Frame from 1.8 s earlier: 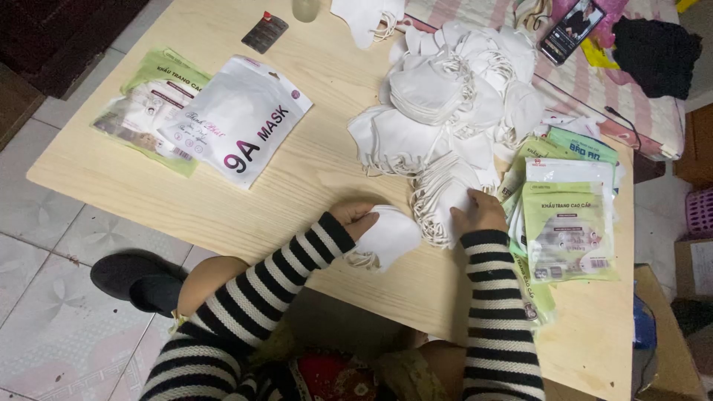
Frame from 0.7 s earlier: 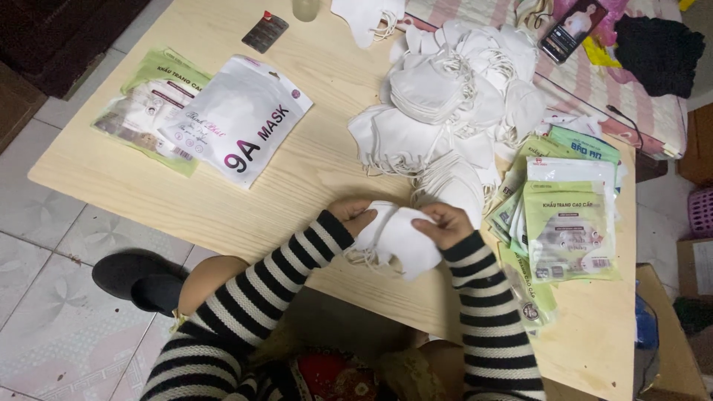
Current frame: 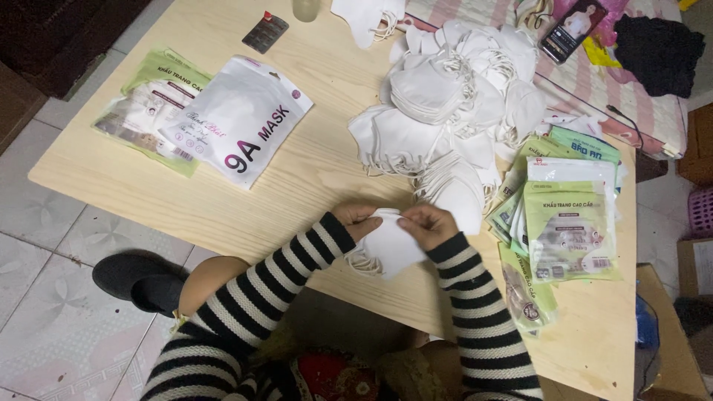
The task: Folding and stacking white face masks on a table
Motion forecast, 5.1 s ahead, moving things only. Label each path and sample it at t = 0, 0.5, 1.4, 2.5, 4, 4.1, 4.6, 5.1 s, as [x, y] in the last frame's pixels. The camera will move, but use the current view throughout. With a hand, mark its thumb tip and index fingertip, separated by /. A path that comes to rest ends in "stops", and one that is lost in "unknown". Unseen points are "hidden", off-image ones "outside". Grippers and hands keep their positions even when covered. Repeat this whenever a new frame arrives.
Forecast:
white face mask: [460, 204] [454, 204] [453, 205] [390, 239] [390, 239] [389, 238] [375, 236] hidden
white face mask: hidden hidden hidden [459, 203] [452, 203] [449, 205] [415, 237] [386, 242]
left hand: [385, 222]/[384, 213] [380, 216]/[381, 207] [370, 214]/[375, 209] [382, 216]/[383, 211] [377, 215]/[376, 206] [377, 215]/[377, 206] [371, 215]/[373, 208] [383, 214]/[387, 207]
right hand: [398, 222]/[402, 215] [453, 209]/[470, 192] [462, 198]/[478, 195] [402, 217]/[410, 206] [451, 207]/[465, 200] [450, 210]/[462, 205] [419, 217]/[422, 213] [390, 225]/[395, 226]

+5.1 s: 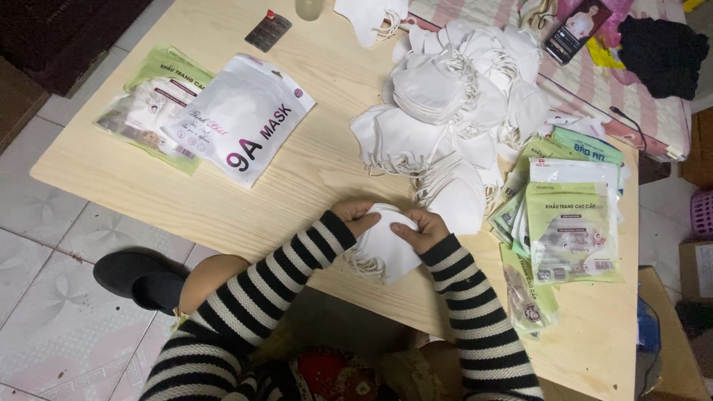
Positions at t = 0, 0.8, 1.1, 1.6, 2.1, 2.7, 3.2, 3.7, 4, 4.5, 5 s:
white face mask: [458, 204] [452, 202] [452, 201] [452, 201] [437, 219] [390, 240] [395, 240] [396, 241] [395, 242] hidden hidden
white face mask: hidden hidden hidden hidden hidden [463, 202] [463, 202] [459, 200] [460, 204] [421, 245] [400, 246]
right hand: [391, 226]/[397, 227] [451, 209]/[470, 188] [451, 208]/[476, 189] [450, 207]/[471, 192] [456, 196]/[462, 192] [392, 218]/[400, 212] [448, 204]/[462, 190] [449, 208]/[470, 190] [452, 202]/[461, 195] [409, 220]/[414, 218] [390, 226]/[397, 225]

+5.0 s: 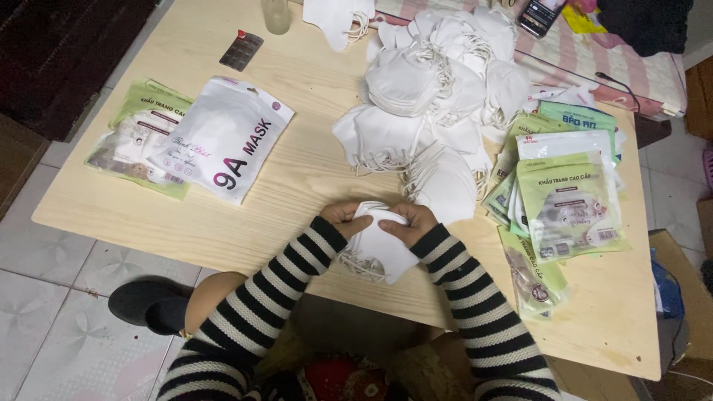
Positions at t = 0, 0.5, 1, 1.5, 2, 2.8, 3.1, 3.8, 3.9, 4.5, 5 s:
white face mask: [449, 189] [449, 189] [444, 187] [429, 206] [380, 238] [384, 236] [382, 237] [381, 236] [375, 237] hidden hidden
white face mask: hidden hidden hidden hidden [446, 182] [446, 182] [442, 183] [439, 198] [430, 209] [388, 236] [387, 232]
right hand: [379, 225]/[385, 222] [440, 191]/[452, 176] [441, 198]/[454, 188] [450, 180]/[453, 177] [389, 212]/[396, 208] [431, 192]/[437, 178] [438, 197]/[458, 174] [452, 191]/[462, 182] [449, 196]/[457, 186] [392, 219]/[397, 214] [396, 209]/[399, 203]

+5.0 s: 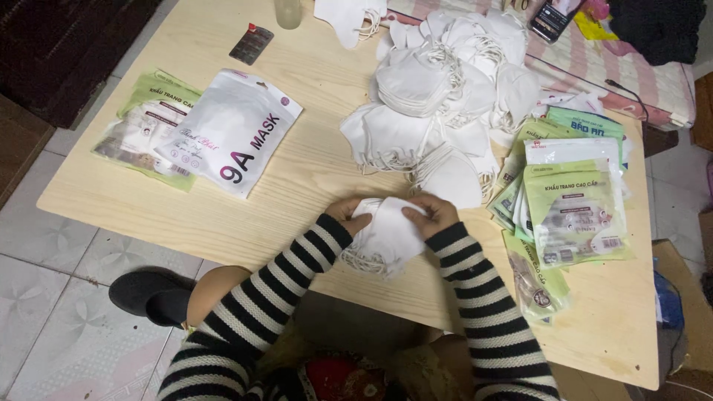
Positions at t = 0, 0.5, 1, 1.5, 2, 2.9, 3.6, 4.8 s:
stack of white face masks: [375, 234] [378, 232] [381, 233] [386, 233] [392, 228] [391, 226] [400, 228] [384, 224]
white face mask: [452, 180] [452, 180] [452, 180] [447, 180] [448, 183] [397, 228] [403, 227] hidden
white face mask: hidden hidden hidden hidden hidden [453, 179] [449, 180] [400, 233]
right hand: [403, 209]/[406, 203] [394, 221]/[397, 217] [392, 215]/[395, 207] [449, 199]/[474, 172] [461, 188]/[473, 182] [405, 222]/[415, 198] [459, 187]/[479, 173] [422, 210]/[428, 203]

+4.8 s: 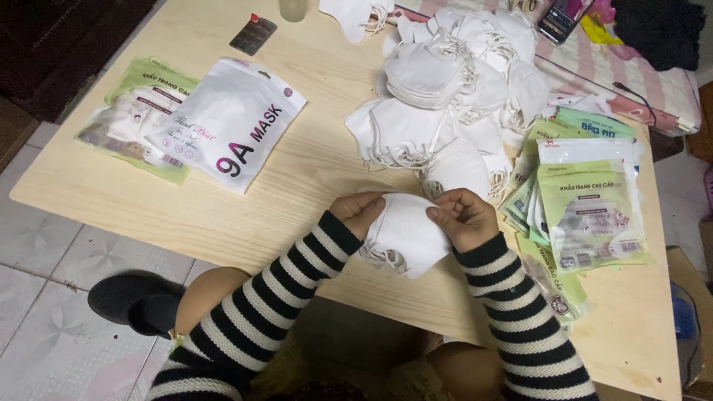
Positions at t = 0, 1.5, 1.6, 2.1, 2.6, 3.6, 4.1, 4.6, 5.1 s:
white face mask: [408, 233] [400, 247] [400, 245] [401, 250] [406, 246] [403, 248] [404, 249] [401, 252] [402, 239]
left hand: [384, 197]/[391, 193] [391, 207]/[398, 210] [393, 215]/[398, 218] [397, 220]/[405, 225] [396, 213]/[401, 212] [385, 215]/[390, 210] [389, 215]/[401, 212] [385, 216]/[389, 210] [375, 206]/[378, 203]
right hand: [431, 209]/[437, 201] [411, 228]/[409, 221] [410, 227]/[410, 220] [408, 225]/[408, 221] [426, 206]/[427, 199] [460, 191]/[483, 173] [459, 191]/[474, 178] [461, 193]/[478, 174] [458, 192]/[472, 169]

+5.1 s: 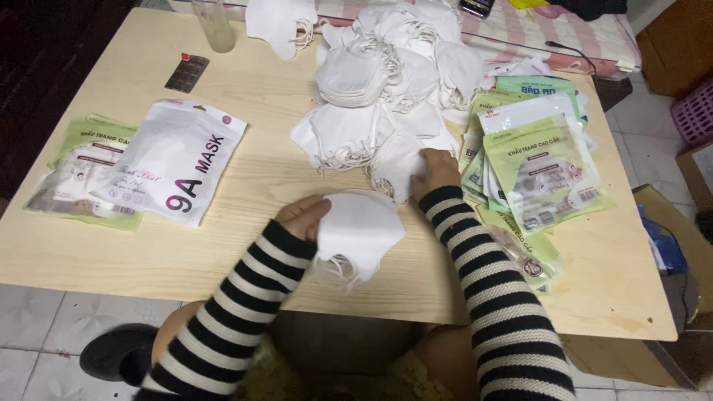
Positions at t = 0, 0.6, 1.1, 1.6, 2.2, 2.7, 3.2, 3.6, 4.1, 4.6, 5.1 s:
stack of white face masks: [361, 219] [360, 224] [364, 228] [364, 227] [370, 228] [369, 229] [372, 227] [366, 230] [375, 228] stops
white face mask: [399, 166] [396, 163] [407, 165] [364, 223] [364, 228] [361, 228] [362, 228] hidden hidden hidden hidden
white face mask: hidden hidden hidden [399, 161] [399, 161] [398, 163] [403, 158] [372, 219] [370, 225] stops
left hand: [325, 209]/[329, 205] [346, 194]/[349, 195] [338, 198]/[342, 195] [335, 192]/[342, 188] [342, 195]/[348, 189] [344, 196]/[348, 189] [343, 195]/[347, 191] [342, 193]/[345, 186] [344, 197]/[347, 194] stops
right hand: [414, 178]/[422, 154] [413, 177]/[420, 163] [426, 167]/[441, 132] [384, 218]/[382, 195] [411, 174]/[418, 161] [406, 177]/[421, 151] [416, 156]/[424, 154] [381, 207]/[385, 208] [387, 189]/[390, 187] [404, 180]/[420, 155] [406, 173]/[410, 162]

